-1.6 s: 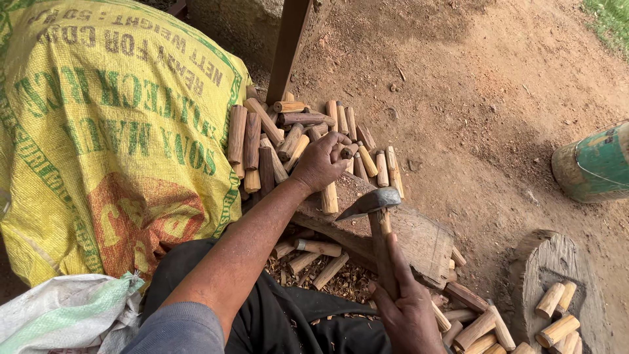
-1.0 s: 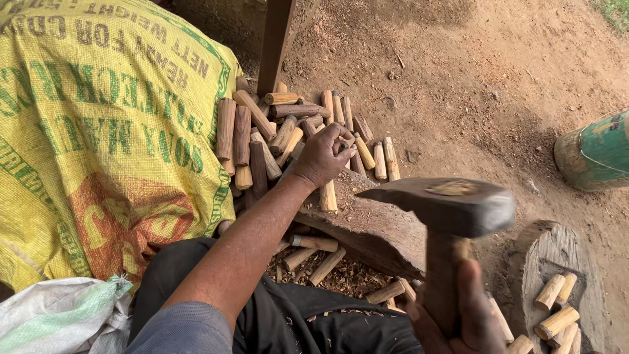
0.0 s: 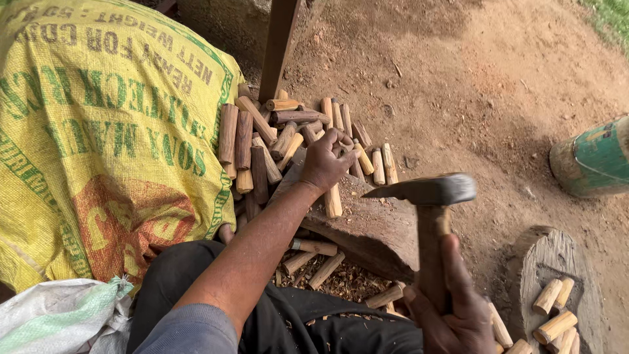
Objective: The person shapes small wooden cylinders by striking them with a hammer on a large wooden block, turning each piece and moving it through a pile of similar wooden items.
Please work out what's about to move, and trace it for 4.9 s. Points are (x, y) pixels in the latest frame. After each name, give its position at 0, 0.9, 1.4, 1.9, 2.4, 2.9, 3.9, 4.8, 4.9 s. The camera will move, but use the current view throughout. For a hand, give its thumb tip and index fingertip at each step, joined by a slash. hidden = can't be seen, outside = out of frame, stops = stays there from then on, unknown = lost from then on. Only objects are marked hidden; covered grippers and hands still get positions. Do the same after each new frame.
adze-like hammer with wooden handle: (432, 239) (403, 242) (424, 275) (434, 266) (431, 278) (421, 272) (413, 265) (408, 279) (408, 279)
light tan wooden cylinder: (333, 199) (338, 199) (355, 246) (319, 252) (343, 316) (355, 280) (363, 287) stops
left hand: (357, 150)/(347, 142) (346, 150)/(338, 135) (375, 218)/(361, 212) (321, 228)/(309, 239) (351, 260)/(367, 278) (372, 250)/(360, 249) (364, 276)/(356, 257) (335, 311)/(329, 287) (329, 310)/(323, 285)
right hand: (414, 296)/(450, 245) (385, 288)/(411, 237) (406, 314)/(436, 274) (416, 308)/(455, 261) (415, 320)/(455, 278) (407, 323)/(438, 280) (410, 324)/(433, 280) (443, 288)/(444, 272) (433, 292)/(435, 280)

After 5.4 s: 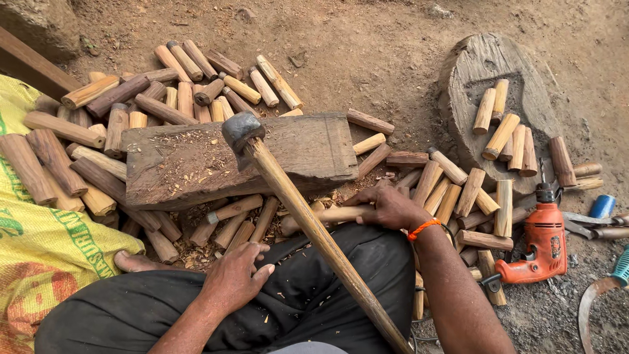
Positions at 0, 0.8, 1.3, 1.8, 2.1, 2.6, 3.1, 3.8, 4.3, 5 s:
adze-like hammer with wooden handle: (300, 208) (300, 208) (321, 186) (312, 189) (283, 187) (197, 182) (199, 161) (198, 170) (223, 167) (181, 162)
reddish-brown wooden cylinder: (341, 213) (306, 267) (170, 158) (138, 157) (161, 161) (173, 164) (178, 159) (175, 157) (182, 157) (183, 158)
left hand: (271, 270)/(265, 248) (288, 275)/(301, 240) (154, 130)/(178, 130) (97, 113)/(137, 117) (135, 108)/(148, 118) (154, 127)/(155, 125) (153, 124)/(147, 118) (152, 122)/(152, 118) (159, 122)/(152, 116) (162, 126)/(135, 107)
right hand: (357, 220)/(347, 201) (343, 288)/(338, 252) (328, 245)/(348, 186) (319, 237)/(333, 182) (307, 249)/(302, 189) (235, 243)/(213, 177) (235, 238)/(232, 173) (239, 235)/(214, 169) (252, 234)/(247, 168) (227, 241)/(219, 174)

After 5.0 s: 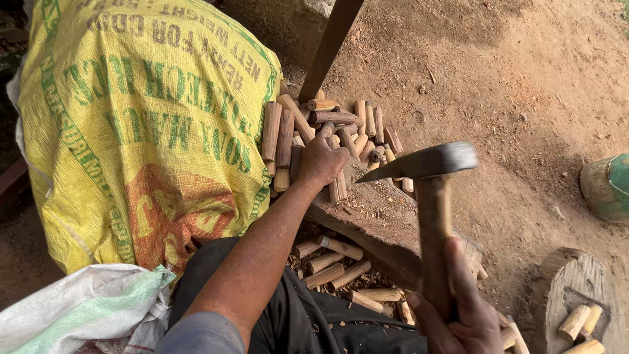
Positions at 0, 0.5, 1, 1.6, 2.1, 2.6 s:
adze-like hammer with wooden handle: (435, 224) (421, 222) (384, 229) (391, 229) (391, 229) (467, 235)
left hand: (342, 152)/(324, 123) (343, 154)/(326, 126) (354, 155)/(331, 133) (346, 150)/(340, 143) (347, 152)/(342, 142) (342, 148)/(339, 141)
right hand: (415, 299)/(455, 250) (406, 293)/(440, 233) (374, 292)/(397, 236) (377, 289)/(401, 230) (372, 286)/(399, 229) (429, 305)/(486, 264)

